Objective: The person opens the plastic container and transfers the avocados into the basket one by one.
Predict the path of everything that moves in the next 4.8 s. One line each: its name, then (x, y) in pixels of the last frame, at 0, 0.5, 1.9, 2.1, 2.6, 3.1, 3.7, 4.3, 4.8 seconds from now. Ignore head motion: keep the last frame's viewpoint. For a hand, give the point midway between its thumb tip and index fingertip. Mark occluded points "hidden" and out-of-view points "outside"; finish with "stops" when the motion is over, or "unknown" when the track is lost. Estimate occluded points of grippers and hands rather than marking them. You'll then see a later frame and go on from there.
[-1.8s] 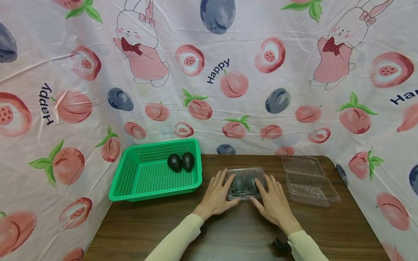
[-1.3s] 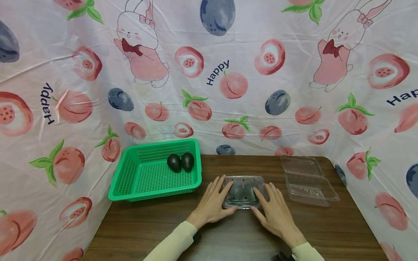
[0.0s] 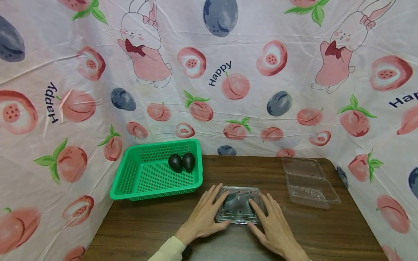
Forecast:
right hand: (241, 210) (237, 209) (238, 207) (238, 207) (238, 207) (238, 206) (238, 206) (238, 204) (240, 201)

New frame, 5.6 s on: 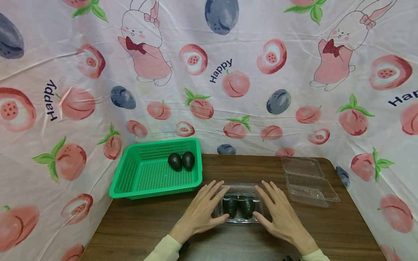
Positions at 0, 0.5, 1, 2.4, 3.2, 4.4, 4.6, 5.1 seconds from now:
clear plastic clamshell container: (239, 203) (239, 202) (239, 201) (239, 198) (239, 195) stops
left hand: (221, 199) (219, 198) (217, 193) (217, 174) (219, 167) (222, 160) stops
right hand: (246, 198) (253, 197) (255, 202) (249, 208) stops

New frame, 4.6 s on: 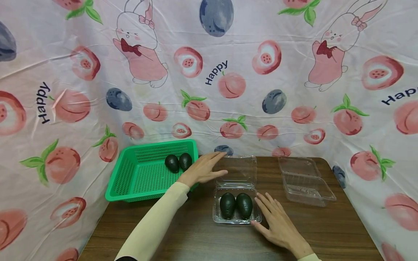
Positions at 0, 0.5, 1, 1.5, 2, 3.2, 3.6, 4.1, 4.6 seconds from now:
left hand: (219, 162) (220, 163) (221, 164) (221, 164) (221, 164) (222, 171) (225, 177) (226, 186) (227, 196)

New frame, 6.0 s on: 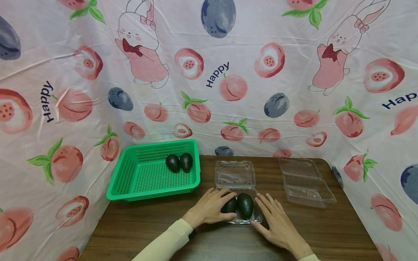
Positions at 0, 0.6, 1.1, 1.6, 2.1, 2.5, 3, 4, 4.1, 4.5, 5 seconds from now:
dark green avocado: (229, 205) (230, 205) (230, 205) (230, 205) (230, 201) (229, 195) (226, 187) (212, 173) (210, 171) (204, 168) (193, 164)
left hand: (229, 203) (230, 203) (230, 203) (230, 202) (229, 197) (229, 192) (227, 184) (212, 170) (210, 169) (203, 165) (193, 162)

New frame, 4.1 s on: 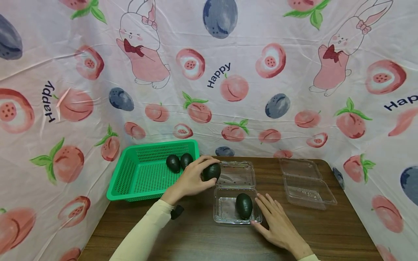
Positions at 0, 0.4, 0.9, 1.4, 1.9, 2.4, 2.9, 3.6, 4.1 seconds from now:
dark green avocado: (211, 172) (204, 168) (193, 165) (182, 161) (174, 159) (169, 156) (163, 154) (159, 154) (158, 156)
left hand: (211, 170) (204, 166) (194, 163) (181, 158) (172, 157) (167, 154) (162, 152) (157, 151) (156, 152)

